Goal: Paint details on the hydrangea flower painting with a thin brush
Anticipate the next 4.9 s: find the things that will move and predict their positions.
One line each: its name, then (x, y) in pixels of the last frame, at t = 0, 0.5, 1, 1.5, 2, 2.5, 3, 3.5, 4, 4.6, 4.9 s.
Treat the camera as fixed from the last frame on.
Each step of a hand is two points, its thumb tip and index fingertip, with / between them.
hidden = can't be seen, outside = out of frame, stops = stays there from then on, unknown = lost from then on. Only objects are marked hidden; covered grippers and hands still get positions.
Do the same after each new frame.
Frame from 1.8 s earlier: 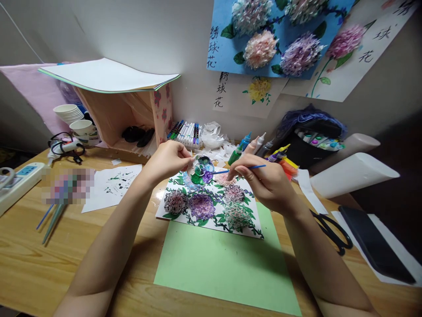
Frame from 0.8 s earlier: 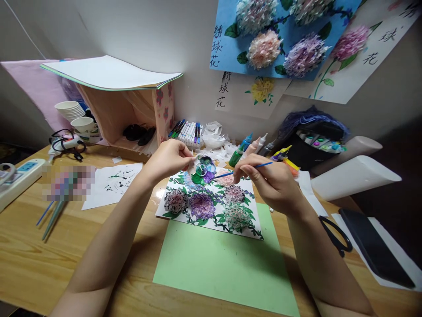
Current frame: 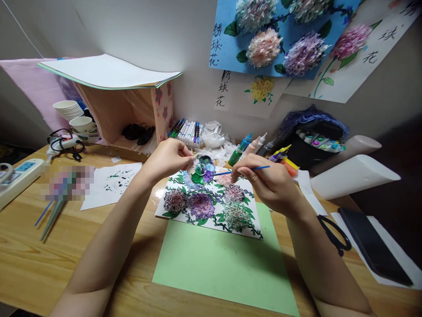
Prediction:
thin blue paintbrush: (239, 172) (239, 169) (249, 162) (247, 160) (248, 164) (252, 148) (257, 146) (240, 152) (225, 154) (201, 152) (204, 154)
small flower-shaped paint palette: (201, 171) (201, 170) (201, 170) (198, 168) (198, 167) (155, 174) stops
left hand: (196, 160)/(192, 165) (195, 160)/(192, 165) (194, 159)/(191, 164) (192, 156)/(188, 161) (193, 155)/(186, 160) (152, 170)/(147, 167) (163, 144)/(164, 156) unknown
right hand: (240, 170)/(234, 180) (241, 168)/(235, 178) (252, 156)/(240, 164) (253, 153)/(240, 163) (254, 157)/(243, 165) (269, 143)/(255, 146) (265, 141)/(252, 146) (248, 147)/(238, 150) (229, 154)/(221, 156) (205, 152)/(200, 155) (206, 156)/(201, 157)

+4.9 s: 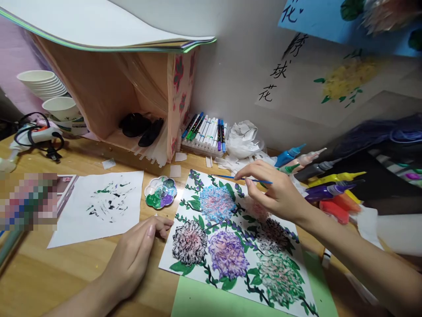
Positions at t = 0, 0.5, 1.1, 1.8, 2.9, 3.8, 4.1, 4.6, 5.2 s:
thin blue paintbrush: (241, 179) (239, 180) (239, 180) (244, 180) (222, 184) (251, 180) stops
right hand: (246, 182)/(237, 183) (244, 182)/(236, 184) (244, 183)/(236, 184) (250, 181)/(240, 183) (231, 186)/(218, 186) (256, 176)/(247, 182) (249, 184)/(240, 186) (250, 184)/(241, 186) (252, 182)/(239, 184)

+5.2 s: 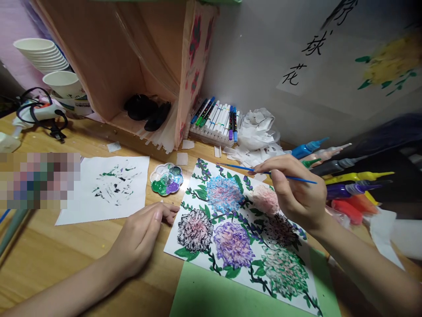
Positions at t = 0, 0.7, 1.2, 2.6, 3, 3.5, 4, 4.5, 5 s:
thin blue paintbrush: (265, 173) (199, 183) (279, 162) (267, 165) (205, 177) (188, 190) (228, 195) (224, 196) (222, 196)
left hand: (160, 212)/(171, 225) (160, 214)/(171, 229) (161, 213)/(171, 227) (160, 209)/(170, 224) (162, 215)/(170, 232) (161, 218)/(169, 235) (162, 216)/(171, 231) stops
right hand: (269, 173)/(254, 175) (205, 178)/(196, 187) (283, 155)/(266, 168) (278, 157)/(264, 168) (216, 169)/(203, 178) (195, 183)/(189, 192) (233, 193)/(218, 198) stops

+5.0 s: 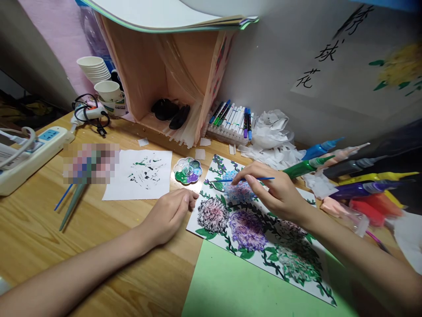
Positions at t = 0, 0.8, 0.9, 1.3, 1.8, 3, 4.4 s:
thin blue paintbrush: (241, 180) (251, 180) (250, 180) (246, 181) (249, 181) (247, 164) (239, 163)
right hand: (248, 177)/(236, 182) (256, 175)/(244, 185) (253, 177)/(242, 185) (253, 178)/(241, 185) (253, 179)/(241, 185) (251, 161)/(236, 167) (246, 160)/(230, 167)

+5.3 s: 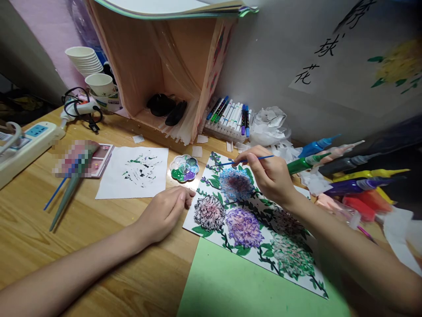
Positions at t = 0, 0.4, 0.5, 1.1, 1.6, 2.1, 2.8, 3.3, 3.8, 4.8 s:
thin blue paintbrush: (244, 161) (240, 163) (245, 161) (235, 156) (245, 163) (248, 161) (226, 164) (252, 161) stops
right hand: (247, 157)/(232, 165) (245, 159)/(231, 167) (250, 156)/(234, 164) (240, 149)/(226, 158) (250, 157)/(236, 165) (251, 156)/(238, 165) (230, 161)/(217, 168) (257, 156)/(242, 165) (257, 156)/(241, 165) (255, 155)/(238, 163)

